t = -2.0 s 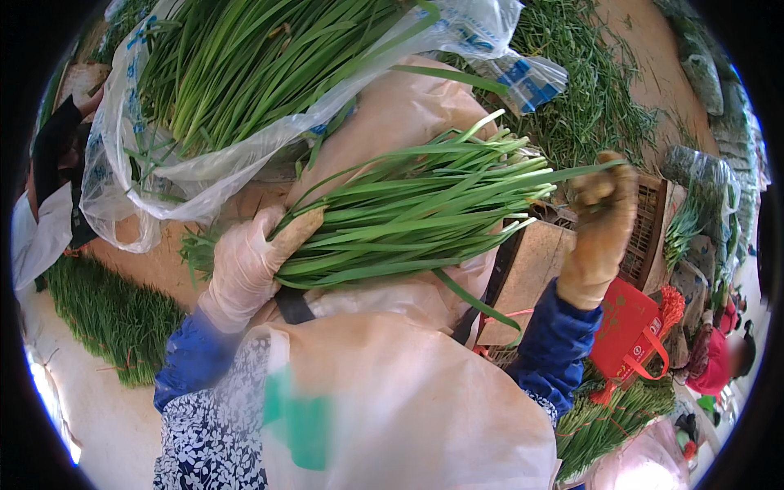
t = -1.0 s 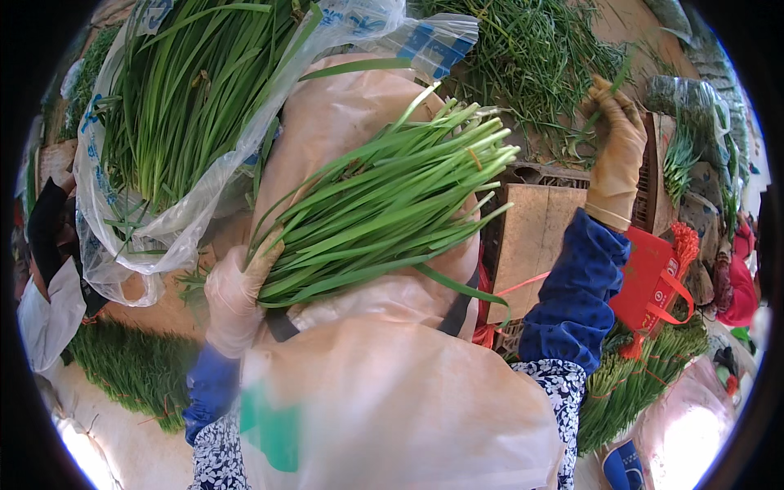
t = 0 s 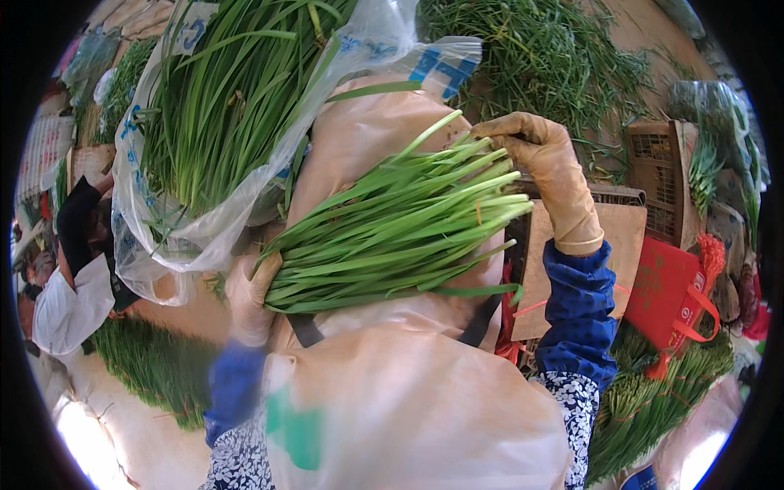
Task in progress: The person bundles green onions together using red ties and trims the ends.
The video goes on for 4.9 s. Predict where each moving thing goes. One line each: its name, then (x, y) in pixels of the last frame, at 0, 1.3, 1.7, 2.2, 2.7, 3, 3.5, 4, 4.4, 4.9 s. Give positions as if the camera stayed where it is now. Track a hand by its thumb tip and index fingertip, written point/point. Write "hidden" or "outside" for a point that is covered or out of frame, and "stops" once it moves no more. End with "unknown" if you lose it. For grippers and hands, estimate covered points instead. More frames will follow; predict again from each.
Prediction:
bunch of green onions: (392, 227) (350, 198) (357, 194) (357, 205) (380, 195) (359, 200) (359, 199) (364, 192) (364, 202) (349, 192)
left hand: (276, 272)/(280, 255) (284, 261)/(277, 234) (285, 260)/(282, 237) (288, 268)/(283, 240) (292, 270)/(288, 239) (288, 267)/(284, 242) (289, 268)/(285, 244) (290, 267)/(285, 244) (291, 270)/(285, 247) (293, 273)/(287, 245)
right hand: (495, 143)/(481, 127) (480, 149)/(492, 125) (469, 156)/(498, 98) (472, 123)/(485, 112) (643, 85)/(650, 76) (463, 170)/(484, 122) (463, 176)/(459, 156) (474, 160)/(467, 154) (558, 114)/(553, 95) (440, 152)/(448, 152)

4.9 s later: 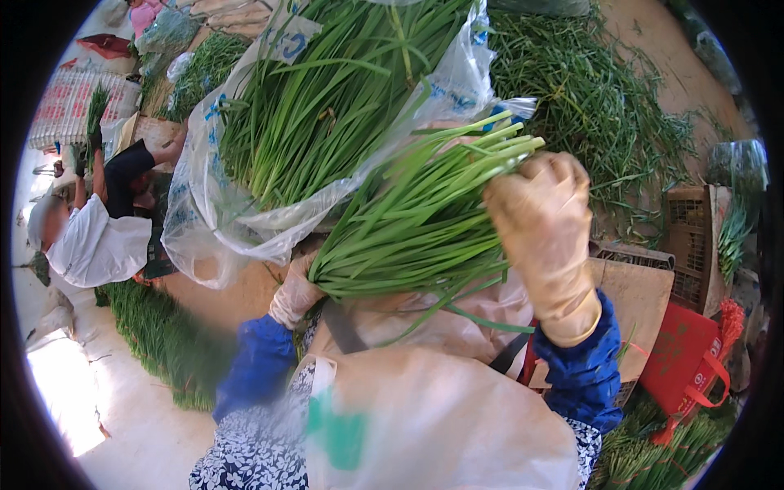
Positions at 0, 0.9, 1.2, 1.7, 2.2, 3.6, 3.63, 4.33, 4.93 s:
bunch of green onions: (410, 220) (408, 209) (402, 206) (407, 200) (411, 201) (410, 201) (409, 201) (424, 206) (412, 206)
left hand: (343, 282)/(343, 256) (335, 273)/(340, 246) (332, 272)/(336, 245) (332, 274)/(341, 243) (318, 279)/(330, 258) (340, 283)/(355, 238) (341, 283)/(354, 236) (342, 285)/(350, 234) (331, 290)/(340, 250)
right hand: (501, 196)/(508, 198) (538, 205)/(539, 159) (543, 212)/(553, 198) (547, 216)/(549, 166) (511, 192)/(524, 157) (498, 222)/(497, 132) (497, 228)/(499, 137) (593, 188)/(596, 146) (535, 174)/(527, 158)

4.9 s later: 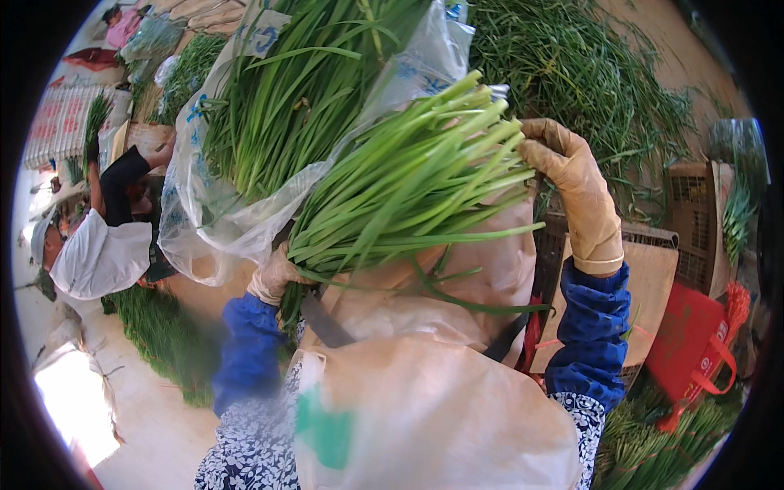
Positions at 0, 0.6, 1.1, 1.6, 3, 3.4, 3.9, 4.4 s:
bunch of green onions: (398, 190) (405, 190) (391, 213) (425, 202) (526, 203) (503, 207) (516, 196) (506, 201)
left hand: (319, 281)/(327, 240) (319, 287)/(327, 240) (306, 327)/(319, 275) (344, 320)/(371, 228) (459, 87)/(518, 75) (474, 97)/(521, 69) (487, 89)/(517, 84) (529, 123)/(522, 68)
right hand: (521, 150)/(512, 133) (544, 151)/(521, 119) (618, 171)/(619, 161) (515, 268)/(453, 222) (519, 314)/(526, 262) (502, 292)/(596, 175) (516, 211)/(559, 147) (499, 205)/(557, 129)

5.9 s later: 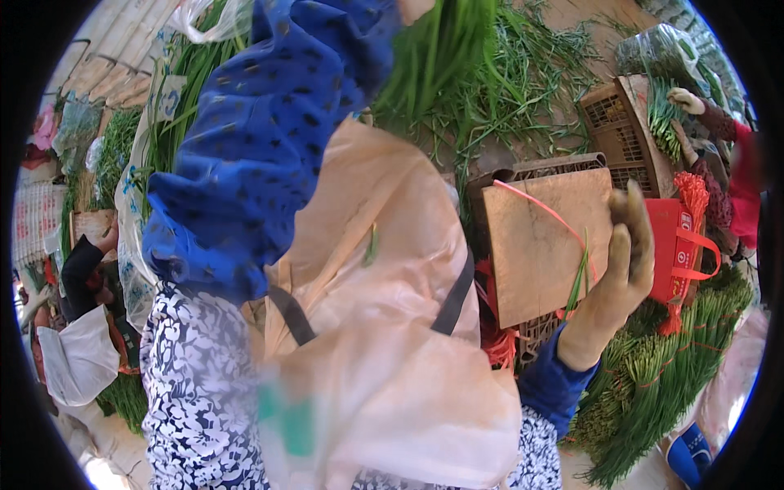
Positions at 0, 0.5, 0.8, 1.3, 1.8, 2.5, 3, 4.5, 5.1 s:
bunch of green onions: (441, 49) (474, 58) (428, 160) (422, 180) (418, 166) (435, 105) (461, 122) outside (635, 264)
red plastic tie: (554, 216) (554, 216) (554, 216) (554, 216) (554, 216) (554, 216) (545, 243) (544, 221) (544, 221)
single green onion stalk: (577, 282) hidden hidden hidden hidden (583, 259) (557, 267) (620, 277) (620, 277)
left hand: outside (548, 153)/(564, 147) (451, 262)/(450, 258) (455, 287)/(460, 285) (447, 280)/(448, 273) (423, 104)/(432, 56) (447, 133)/(462, 104) outside (647, 219)/(645, 207)
right hand: (625, 223)/(635, 193) (579, 229)/(590, 204) (539, 206)/(548, 179) (431, 215)/(425, 174) (504, 194)/(505, 150) (580, 266)/(590, 256) (532, 241)/(530, 228) (414, 54)/outside (603, 294)/(658, 257)

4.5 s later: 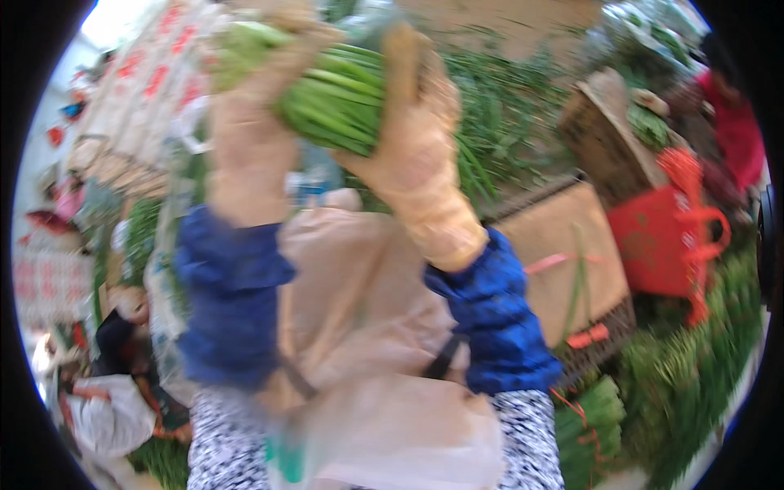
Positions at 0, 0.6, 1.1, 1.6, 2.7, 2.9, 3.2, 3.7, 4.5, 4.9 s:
bunch of green onions: (343, 98) (605, 265) (561, 260) (553, 253) (556, 256) (548, 254) (547, 265) stops
red plastic tie: (554, 261) (554, 261) (554, 261) (554, 261) (554, 261) (554, 261) (519, 251) (507, 284) stops
left hand: (286, 72)/(297, 35) (618, 217)/(616, 205) (531, 210)/(514, 182) (498, 267)/(507, 264) (552, 222)/(547, 209) (500, 168)/(494, 161) (508, 276)/(504, 265) (521, 270)/(519, 260) (500, 161)/(491, 173) (532, 236)/(521, 230)
right hand: (342, 145)/(409, 34) (600, 308)/(646, 251) (548, 288)/(584, 264) (549, 281)/(583, 249) (543, 285)/(584, 251) (537, 284)/(582, 247) (601, 250)/(606, 239) (580, 247)/(601, 227) (539, 275)/(584, 240) (541, 270)/(579, 236)

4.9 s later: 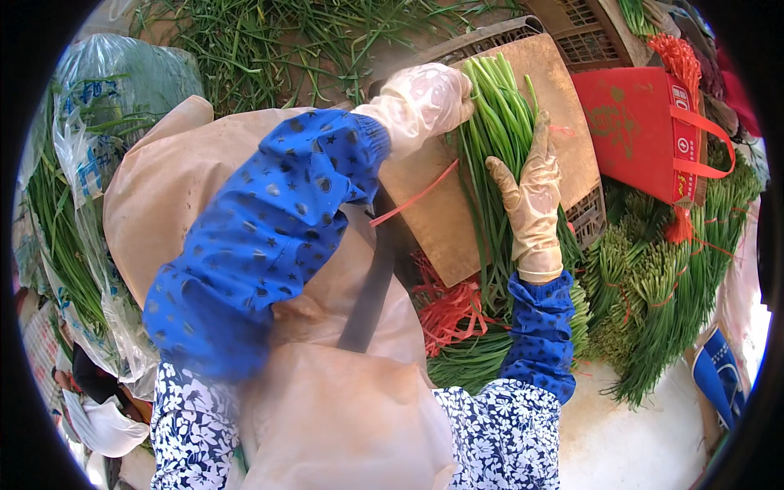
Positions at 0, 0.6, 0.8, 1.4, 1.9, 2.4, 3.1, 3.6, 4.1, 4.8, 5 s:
clear plastic bag of green onions: (76, 184) (76, 184) (76, 184) (76, 184) (76, 184) (76, 184) (76, 184) (76, 184) (76, 184) (97, 219) (104, 205)
left hand: (472, 109)/(454, 98) (418, 120)/(420, 118) (387, 49)/(394, 26) (518, 149)/(545, 99) (459, 198)/(453, 153) (408, 201)/(410, 196) (383, 214)/(373, 212) (384, 202)/(380, 201) (86, 312)/(71, 308) (148, 321)/(119, 316) (150, 317)/(124, 307)
right hand: (488, 159)/(547, 114) (508, 161)/(555, 120) (562, 170)/(574, 141) (529, 85)/(531, 67) (551, 132)/(552, 115) (560, 128)/(553, 113) (559, 124)/(553, 117) (500, 136)/(533, 88) (439, 29)/outside (141, 292)/(96, 301) (140, 290)/(101, 295)

